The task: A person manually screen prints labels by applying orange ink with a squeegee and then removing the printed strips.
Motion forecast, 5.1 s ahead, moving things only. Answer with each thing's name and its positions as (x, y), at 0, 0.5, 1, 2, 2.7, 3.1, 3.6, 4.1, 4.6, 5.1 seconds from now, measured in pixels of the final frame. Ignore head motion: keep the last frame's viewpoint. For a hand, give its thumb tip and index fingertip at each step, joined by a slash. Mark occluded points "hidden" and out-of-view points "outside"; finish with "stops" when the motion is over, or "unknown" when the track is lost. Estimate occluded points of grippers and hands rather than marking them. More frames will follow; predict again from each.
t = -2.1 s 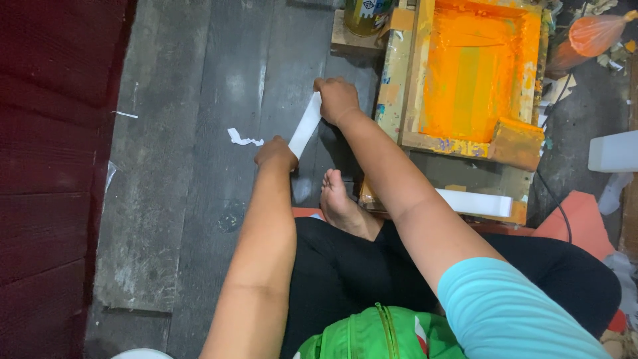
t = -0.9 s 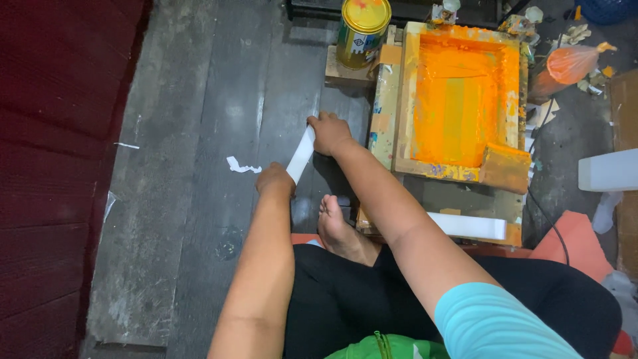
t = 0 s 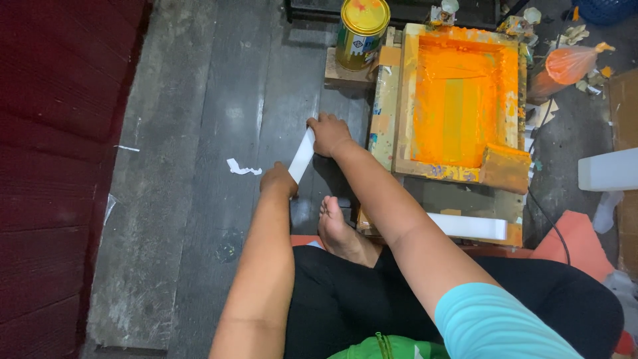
left hand: (289, 186)/(279, 171) (289, 184)/(279, 170) (288, 185)/(281, 174) (287, 182)/(280, 174) (287, 181)/(278, 172) (287, 185)/(279, 175) (289, 183)/(281, 175) (288, 184)/(281, 174) (290, 185)/(283, 175) (307, 179)/(281, 170)

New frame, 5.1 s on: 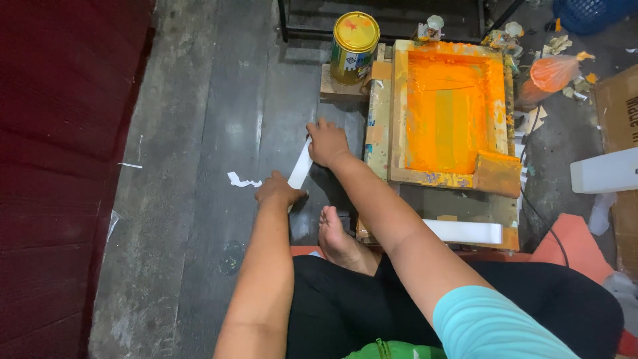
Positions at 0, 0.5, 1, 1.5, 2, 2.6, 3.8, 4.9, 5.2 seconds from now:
translucent white ribbon strip: (454, 231) (454, 231) (454, 231) (447, 236) (450, 233) (437, 233) stops
left hand: (303, 190)/(278, 182) (310, 170)/(278, 158) (441, 221)/(407, 169) (439, 256)/(434, 212) (433, 255)/(429, 212) (419, 251)/(419, 219) (421, 249)/(424, 224) (409, 245)/(425, 225) (414, 245)/(427, 227)
right hand: (311, 145)/(311, 132) (313, 170)/(305, 151) (494, 231)/(502, 191) (480, 242)/(479, 208) (487, 253)/(484, 217) (476, 253)/(472, 225) stops

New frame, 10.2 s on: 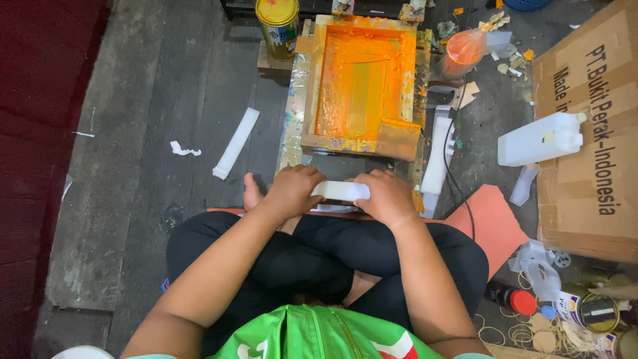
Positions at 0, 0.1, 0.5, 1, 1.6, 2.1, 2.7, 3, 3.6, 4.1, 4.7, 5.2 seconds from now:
translucent white ribbon strip: (341, 190) (342, 190) (340, 186) (340, 170) (344, 155) (352, 151) (358, 174) (374, 181) (373, 185) (364, 179) (334, 169) (315, 160)
left hand: (321, 200)/(323, 180) (322, 199)/(324, 180) (324, 193)/(324, 174) (315, 166)/(314, 151) (302, 153)/(301, 145) (301, 154)/(302, 147) (298, 165)/(298, 156) (322, 179)/(323, 167) (328, 181)/(327, 168) (308, 166)/(308, 152) (281, 156)/(279, 143) (261, 150)/(257, 139)
right hand: (359, 202)/(357, 184) (359, 201)/(357, 183) (356, 195)/(355, 175) (360, 183)/(357, 160) (359, 170)/(364, 143) (407, 152)/(408, 125) (364, 183)/(357, 156) (342, 180)/(338, 164) (343, 177)/(340, 165) (348, 173)/(347, 159) (353, 172)/(353, 158) (355, 168)/(355, 155)

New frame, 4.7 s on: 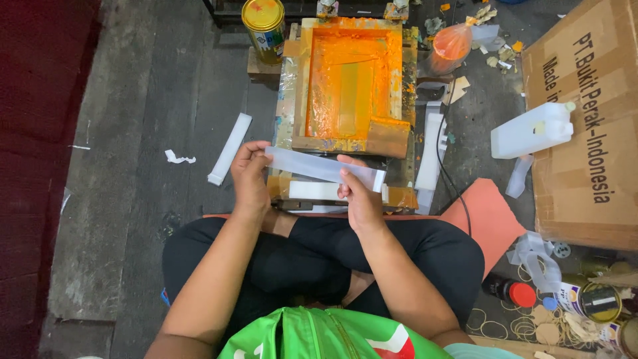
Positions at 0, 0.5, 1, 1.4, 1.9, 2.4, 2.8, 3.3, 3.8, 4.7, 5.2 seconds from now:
translucent white ribbon strip: (324, 169) (304, 161) (296, 158) (291, 160) (275, 175) (272, 180) (289, 173) (317, 162) (330, 159) (332, 147) (331, 154)
left hand: (270, 159)/(268, 146) (250, 154)/(246, 143) (241, 148)/(236, 139) (229, 153)/(273, 121) (311, 167)/(321, 145) (320, 171)/(334, 155) (310, 161)/(326, 150) (286, 148)/(307, 139) (282, 148)/(283, 153) (279, 149)/(276, 145) (281, 149)/(275, 141)
right hand: (342, 171)/(343, 157) (344, 167)/(344, 154) (341, 168)/(339, 154) (341, 171)/(337, 157) (321, 181)/(319, 166) (319, 180)/(320, 173) (331, 175)/(333, 167) (364, 162)/(365, 154) (374, 160)/(376, 151) (374, 163)/(373, 159) (383, 161)/(385, 153)

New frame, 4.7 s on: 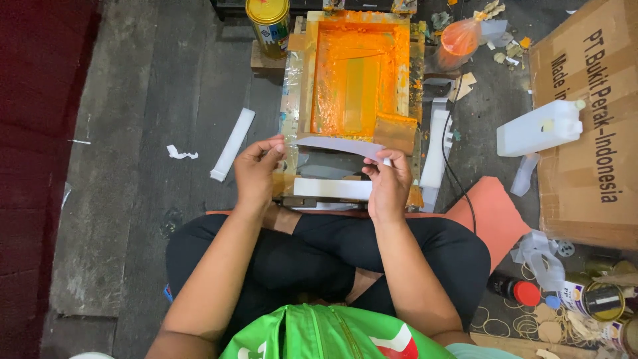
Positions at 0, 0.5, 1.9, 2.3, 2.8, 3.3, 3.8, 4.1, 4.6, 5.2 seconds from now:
translucent white ribbon strip: (337, 144) (336, 151) (362, 176) (364, 173) (359, 172) (342, 163) (315, 156) (312, 154) (305, 160) (299, 172)
left hand: (283, 146)/(280, 141) (286, 146)/(279, 137) (328, 175)/(323, 160) (333, 177)/(328, 162) (306, 162)/(304, 154) (289, 155)/(284, 144) (262, 146)/(257, 139) (245, 135)/(266, 126) (320, 170)/(319, 142) (332, 172)/(333, 192)
right hand: (380, 161)/(378, 157) (389, 159)/(391, 151) (327, 177)/(324, 165) (332, 174)/(328, 163) (343, 167)/(339, 156) (355, 162)/(354, 151) (356, 162)/(356, 151) (356, 162)/(355, 151) (346, 172)/(345, 153) (327, 180)/(323, 163)

